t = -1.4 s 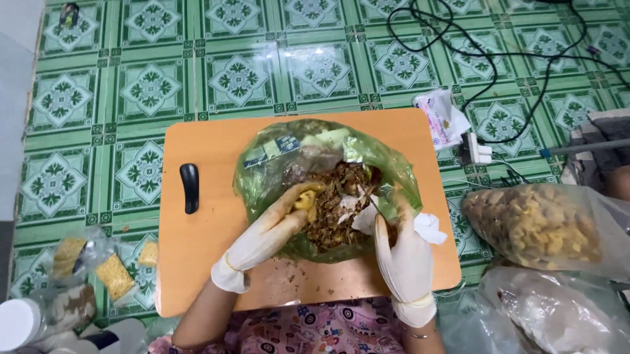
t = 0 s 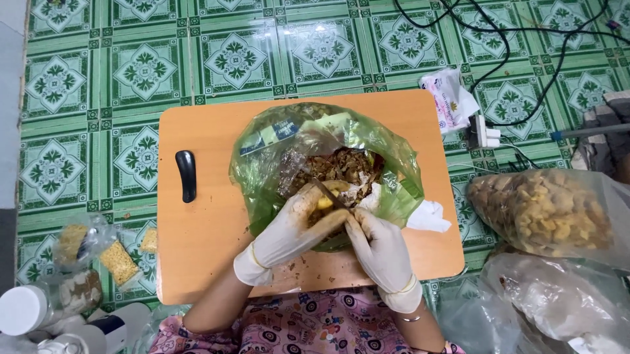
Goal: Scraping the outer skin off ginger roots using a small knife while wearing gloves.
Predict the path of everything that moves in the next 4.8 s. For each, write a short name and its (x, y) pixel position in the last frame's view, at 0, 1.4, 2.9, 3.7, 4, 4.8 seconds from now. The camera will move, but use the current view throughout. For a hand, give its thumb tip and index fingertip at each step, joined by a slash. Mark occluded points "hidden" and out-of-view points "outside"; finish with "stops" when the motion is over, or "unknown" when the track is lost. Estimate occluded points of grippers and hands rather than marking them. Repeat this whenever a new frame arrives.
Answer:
yellow ginger root piece: (324, 203) (313, 200) (314, 192) (313, 199) stops
small knife: (334, 199) (343, 206) (369, 187) (322, 200) stops
left hand: (342, 217)/(345, 191) (336, 208)/(338, 174) (314, 198)/(326, 178) (330, 216)/(337, 186) (333, 213)/(340, 185) (332, 216)/(335, 179)
right hand: (348, 225)/(349, 225) (346, 215)/(350, 225) (375, 202)/(364, 203) (339, 213)/(338, 213) (342, 212)/(342, 210) (344, 214)/(342, 208)

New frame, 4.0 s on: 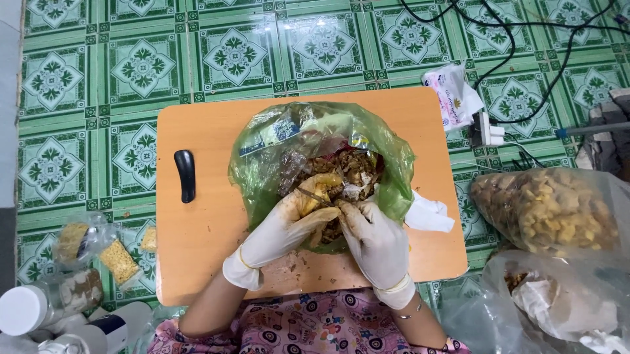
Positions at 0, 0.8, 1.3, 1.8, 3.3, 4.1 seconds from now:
small knife: (323, 201) (322, 201) (328, 202) (352, 202) (339, 208) (347, 189)
left hand: (334, 215)/(341, 185) (332, 217)/(336, 180) (337, 220)/(337, 188) (339, 223)/(328, 175) (333, 220)/(347, 202) (337, 224)/(339, 181)
right hand: (343, 213)/(343, 211) (344, 215)/(343, 208) (342, 214)/(343, 212) (358, 209)/(351, 202) (341, 218)/(340, 223) (355, 201)/(353, 210)

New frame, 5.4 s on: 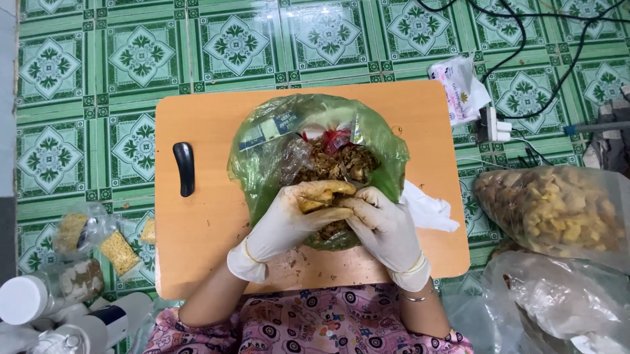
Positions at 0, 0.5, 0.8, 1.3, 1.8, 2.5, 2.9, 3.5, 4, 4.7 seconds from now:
yellow ginger root piece: (316, 202) (319, 202) (317, 202) hidden hidden (306, 182) (321, 182) (321, 188) (316, 193) (319, 199)
small knife: (340, 199) (336, 191) (334, 187) (331, 179) (357, 206) (358, 207) (367, 191) (366, 202) (358, 207) (355, 212)
left hand: (344, 215)/(351, 188) (341, 218)/(349, 184) (348, 215)/(336, 202) (309, 212)/(337, 180) (299, 186)/(311, 148) (297, 183)/(323, 158) (317, 192)/(329, 166) (320, 193)/(321, 162) (325, 208)/(333, 186) (334, 218)/(332, 189)
right hand: (344, 209)/(342, 206) (345, 211)/(343, 203) (349, 207)/(348, 201) (355, 195)/(357, 180) (378, 210)/(387, 187) (375, 234)/(384, 219) (380, 222)/(378, 215) (379, 219)/(378, 210) (386, 215)/(381, 213) (384, 224)/(383, 213)

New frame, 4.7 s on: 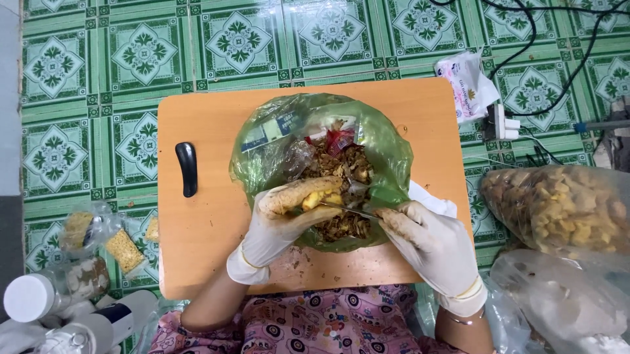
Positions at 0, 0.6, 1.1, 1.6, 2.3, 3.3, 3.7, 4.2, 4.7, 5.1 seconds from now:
yellow ginger root piece: (319, 200) (318, 194) (320, 190) (319, 199) (315, 201) (311, 196) (310, 192) (304, 204) (304, 203) (301, 189)
small knife: (356, 211) (358, 208) (362, 209) (354, 210) (358, 213) (357, 209) (372, 204) (356, 220) (353, 216) (342, 203)
left hand: (334, 218)/(332, 189) (336, 211)/(330, 182) (335, 209)/(328, 175) (331, 214)/(327, 183) (329, 211)/(325, 182) (331, 204)/(321, 181) (324, 214)/(323, 177) (321, 226)/(326, 194) (302, 182)/(312, 185) (281, 155)/(306, 169)
right hand: (386, 224)/(385, 212) (376, 227)/(371, 213) (373, 226)/(370, 212) (374, 234)/(370, 221) (377, 239)/(374, 227) (377, 238)/(379, 224) (389, 228)/(388, 217) (388, 225)/(384, 215) (380, 229)/(378, 217) (370, 217)/(367, 203)

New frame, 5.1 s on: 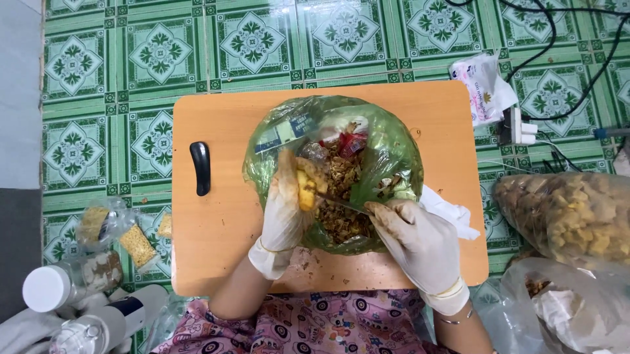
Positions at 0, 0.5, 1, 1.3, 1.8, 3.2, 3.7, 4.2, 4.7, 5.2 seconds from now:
yellow ginger root piece: (306, 191) (309, 194) (310, 195) (309, 197) (313, 200) (315, 186) (327, 188) (326, 189) (321, 196) (325, 200)
small knife: (346, 205) (345, 210) (344, 209) (345, 202) (341, 206) (390, 202) (347, 206) (348, 207) (332, 210) (333, 206)
left hand: (286, 158)/(311, 171) (289, 162)/(311, 177) (301, 166)/(317, 170) (291, 164)/(315, 177) (298, 168)/(317, 185) (310, 174)/(327, 156) (307, 159)/(350, 168) (340, 212)/(349, 180) (337, 226)/(345, 193) (339, 220)/(350, 206)
right hand: (375, 219)/(372, 205) (372, 219)/(370, 209) (369, 217)/(364, 210) (370, 211)/(364, 204) (367, 214)/(362, 208) (386, 226)/(377, 215) (358, 221)/(356, 211) (357, 221)/(357, 209) (365, 221)/(357, 199) (375, 212)/(365, 196)

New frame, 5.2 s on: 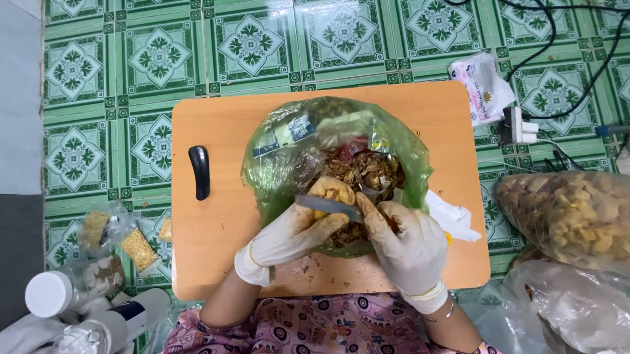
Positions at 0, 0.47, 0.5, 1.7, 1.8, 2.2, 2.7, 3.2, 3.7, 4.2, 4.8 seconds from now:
yellow ginger root piece: (326, 202) (325, 206) (325, 206) (325, 207) (324, 208) (324, 185) (326, 176) (328, 183) (330, 186) (320, 190) (322, 193)
small knife: (334, 207) (335, 214) (335, 213) (338, 212) (338, 210) (377, 184) (376, 191) (347, 196) (358, 202) (363, 195) (360, 195)
left hand: (340, 221)/(351, 208) (345, 229)/(350, 212) (345, 229)/(349, 211) (351, 229)/(351, 213) (349, 230)/(355, 215) (335, 195)/(351, 160) (332, 191)/(335, 152) (341, 202)/(332, 160) (348, 206)/(329, 161) (345, 211)/(326, 161) (350, 211)/(331, 173)
right hand: (376, 213)/(366, 197) (369, 225)/(364, 209) (370, 224)/(363, 207) (371, 222)/(369, 205) (374, 218)/(370, 201) (391, 209)/(393, 191) (383, 211)/(387, 208) (371, 213)/(377, 214) (369, 212)/(372, 213) (364, 217)/(372, 212) (362, 217)/(371, 211)

